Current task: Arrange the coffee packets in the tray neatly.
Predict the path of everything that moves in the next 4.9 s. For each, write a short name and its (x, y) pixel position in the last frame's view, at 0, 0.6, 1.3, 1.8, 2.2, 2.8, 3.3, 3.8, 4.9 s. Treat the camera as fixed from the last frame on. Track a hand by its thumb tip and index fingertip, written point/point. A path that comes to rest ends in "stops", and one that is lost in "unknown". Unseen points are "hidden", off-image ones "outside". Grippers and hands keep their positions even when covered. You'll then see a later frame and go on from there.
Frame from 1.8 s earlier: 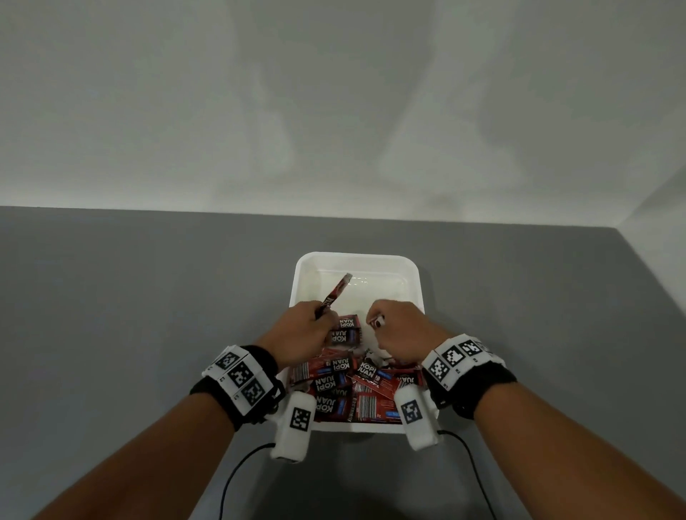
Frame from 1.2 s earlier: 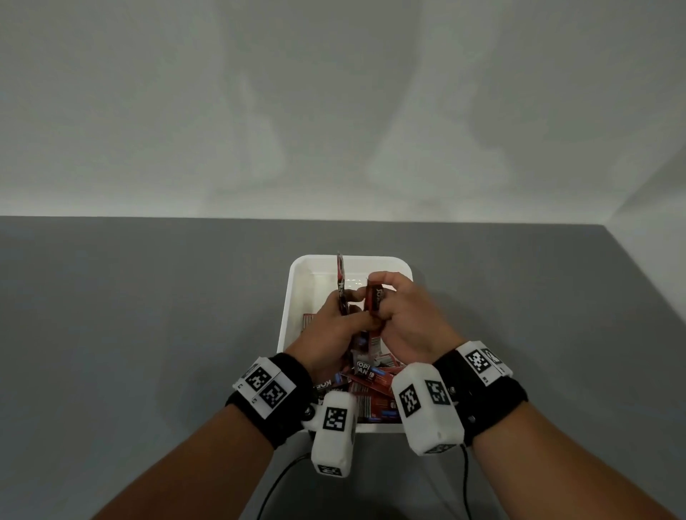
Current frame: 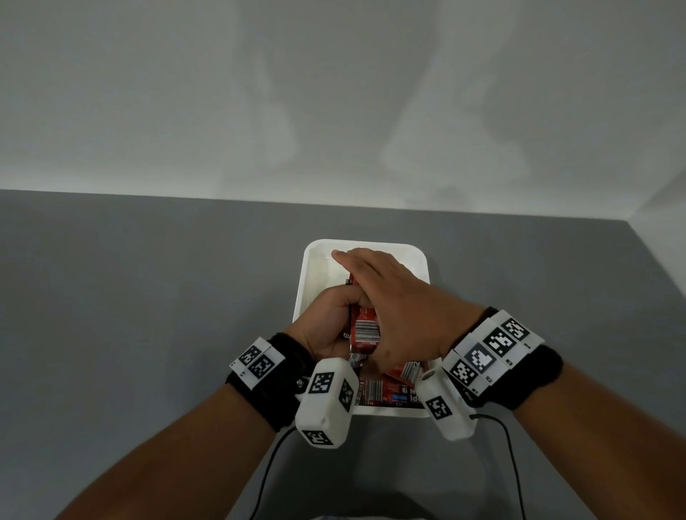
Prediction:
bunch of red coffee packets: (362, 325) (348, 279) (327, 260) (356, 281) (324, 264) (355, 270) (346, 260) (340, 269) (415, 263)
left hand: (380, 307)/(389, 300) (369, 270)/(378, 287) (371, 275)/(360, 284) (378, 293)/(386, 299) (358, 284)/(353, 284) (375, 291)/(381, 288) (367, 286)/(369, 291) (369, 284)/(373, 288) (343, 281)/(338, 285)
right hand: (364, 369)/(339, 252) (391, 271)/(388, 264) (394, 260)/(395, 254) (382, 261)/(386, 266) (384, 291)/(400, 274) (388, 262)/(390, 267) (369, 310)/(378, 290) (388, 254)/(395, 261) (379, 282)/(394, 267)

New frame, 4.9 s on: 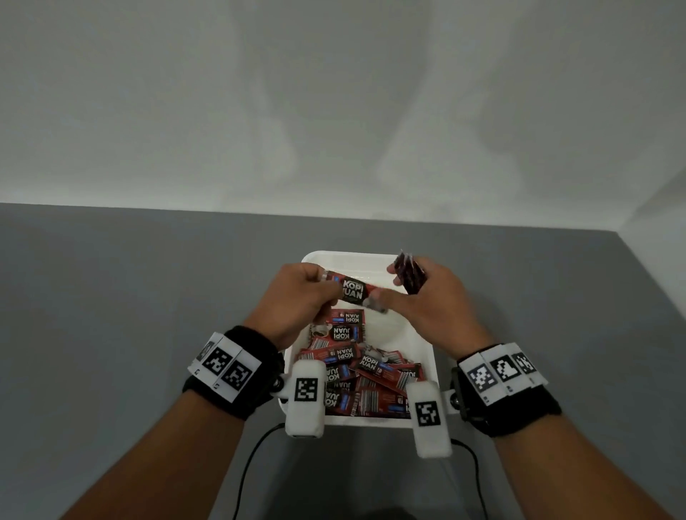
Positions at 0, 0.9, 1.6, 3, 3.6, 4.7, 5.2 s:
bunch of red coffee packets: (408, 274) (349, 293) (358, 312) (295, 301) (299, 296) (312, 308) (313, 297)
red Kopi Juan coffee packet: hidden hidden hidden (390, 312) (375, 295) (387, 293) (388, 290)
left hand: (339, 292)/(334, 296) (344, 261)/(359, 272) (384, 305)/(390, 302) (301, 319)/(302, 302) (301, 314)/(306, 299) (304, 327)/(312, 318) (322, 295)/(329, 290)
right hand: (374, 293)/(389, 278) (355, 348)/(369, 250) (355, 368)/(337, 253) (407, 314)/(401, 318) (390, 289)/(388, 292) (362, 321)/(381, 305) (360, 297)/(368, 299)

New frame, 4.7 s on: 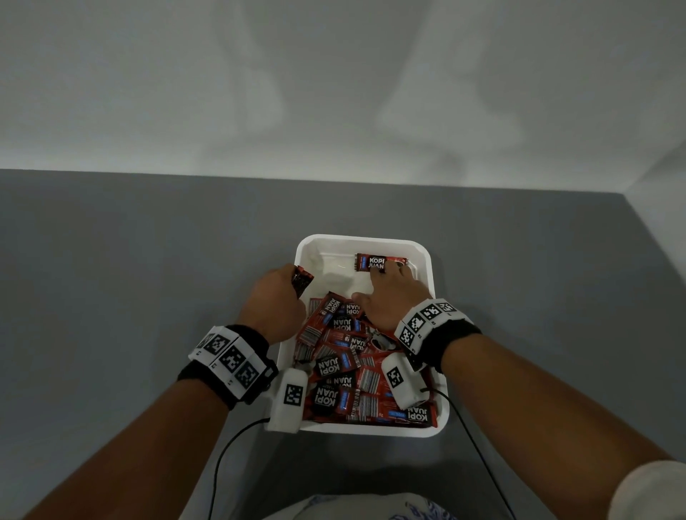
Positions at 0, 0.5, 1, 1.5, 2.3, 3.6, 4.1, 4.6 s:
bunch of red coffee packets: (301, 280) (301, 269) (289, 246) (277, 259) hidden hidden hidden hidden
red Kopi Juan coffee packet: hidden hidden (336, 253) (337, 269) (336, 264) (345, 256) stops
left hand: (293, 299)/(301, 290) (311, 266)/(318, 261) (320, 250)/(319, 249) (301, 268)/(298, 269) (356, 310)/(358, 273) (356, 303)/(356, 261) (357, 305)/(358, 262) (362, 303)/(362, 257)
right hand: (355, 293)/(375, 275) (352, 268)/(361, 269) (353, 261)/(349, 256) (359, 264)/(353, 269) (374, 291)/(380, 283) (369, 292)/(385, 278) stops

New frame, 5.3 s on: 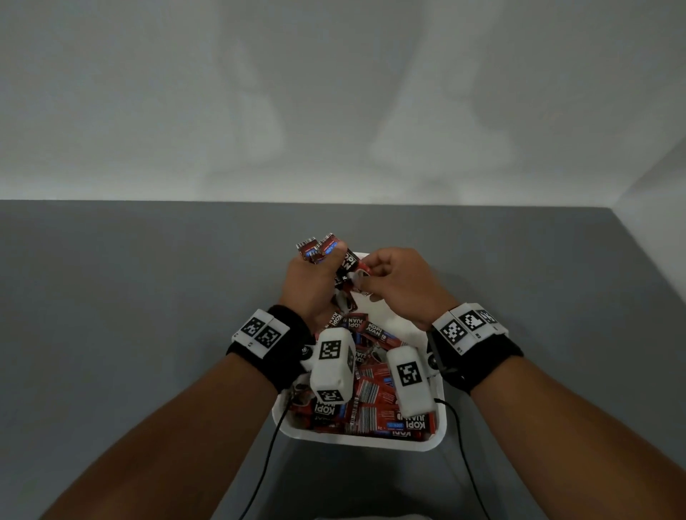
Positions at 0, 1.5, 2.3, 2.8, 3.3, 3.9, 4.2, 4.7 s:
bunch of red coffee packets: (317, 257) (306, 274) (315, 268) (300, 258) (293, 271) hidden hidden hidden
red Kopi Juan coffee packet: (346, 261) (381, 281) hidden hidden hidden hidden (384, 281) (384, 281)
red Kopi Juan coffee packet: hidden hidden hidden (349, 271) (339, 283) (339, 284) (341, 281) (344, 280)
left hand: (342, 244)/(349, 258) (302, 300)/(307, 272) (324, 265)/(330, 261) (331, 267)/(328, 262) (299, 278)/(307, 275) (310, 285)/(322, 293) (349, 317)/(357, 294) (352, 323)/(357, 284)
right hand: (354, 278)/(357, 271) (357, 315)/(367, 294) (347, 278)/(351, 269) (365, 271)/(362, 266) (357, 279)/(349, 281) (376, 294)/(372, 297) (377, 306)/(383, 300) (371, 307)/(379, 296)

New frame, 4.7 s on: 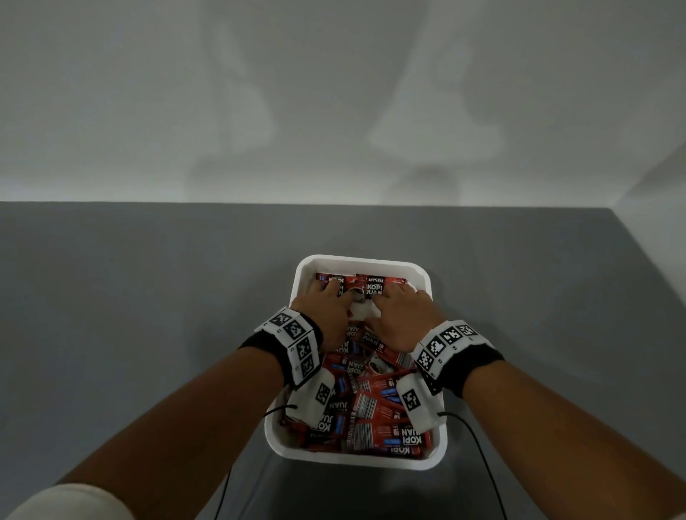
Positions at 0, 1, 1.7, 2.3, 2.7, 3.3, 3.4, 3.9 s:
red Kopi Juan coffee packet: hidden (358, 285) (366, 299) (371, 299) (374, 297) (379, 302) stops
left hand: (347, 333)/(353, 291) (343, 279)/(338, 271) (303, 297)/(309, 291) (304, 308)/(314, 292) (302, 308)/(312, 290) (334, 339)/(333, 320) (333, 337)/(333, 320) (323, 298)/(336, 305)
right hand: (367, 316)/(375, 303) (374, 285)/(375, 277) (389, 288)/(383, 295) (360, 328)/(370, 309) (362, 327)/(373, 310) (376, 357)/(376, 340) (376, 359)/(379, 348) (367, 374)/(364, 352)

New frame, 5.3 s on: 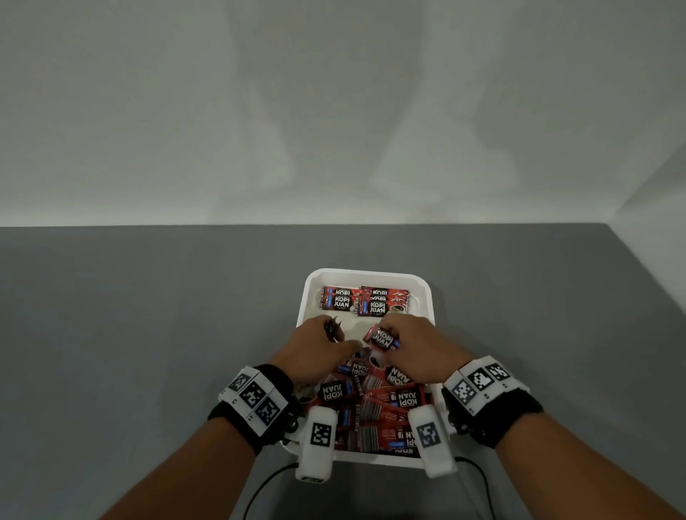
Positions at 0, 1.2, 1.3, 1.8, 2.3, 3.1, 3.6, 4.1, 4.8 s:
bunch of red coffee packets: (333, 330) (360, 326) (360, 318) (318, 293) (339, 325) (319, 307) (341, 334) (337, 321) (325, 302)
red Kopi Juan coffee packet: hidden hidden hidden (372, 305) (401, 301) (405, 300) (387, 309) (421, 290) (429, 285)
red Kopi Juan coffee packet: hidden hidden hidden hidden hidden hidden hidden (377, 314) (373, 294)
left hand: (360, 341)/(343, 342) (383, 313)/(392, 316) (383, 310)/(387, 313) (356, 306)/(346, 298) (350, 319)/(362, 310) (349, 325)/(345, 318) (345, 317)/(365, 311) (361, 327)/(366, 327) (357, 308)/(354, 317)
right hand: (373, 354)/(375, 341) (368, 301)/(367, 270) (376, 299)/(371, 274) (386, 305)/(397, 288) (399, 294)/(394, 281) (377, 311)/(395, 298) (373, 311)/(375, 323) (391, 292)/(390, 294) (392, 283)/(401, 278)

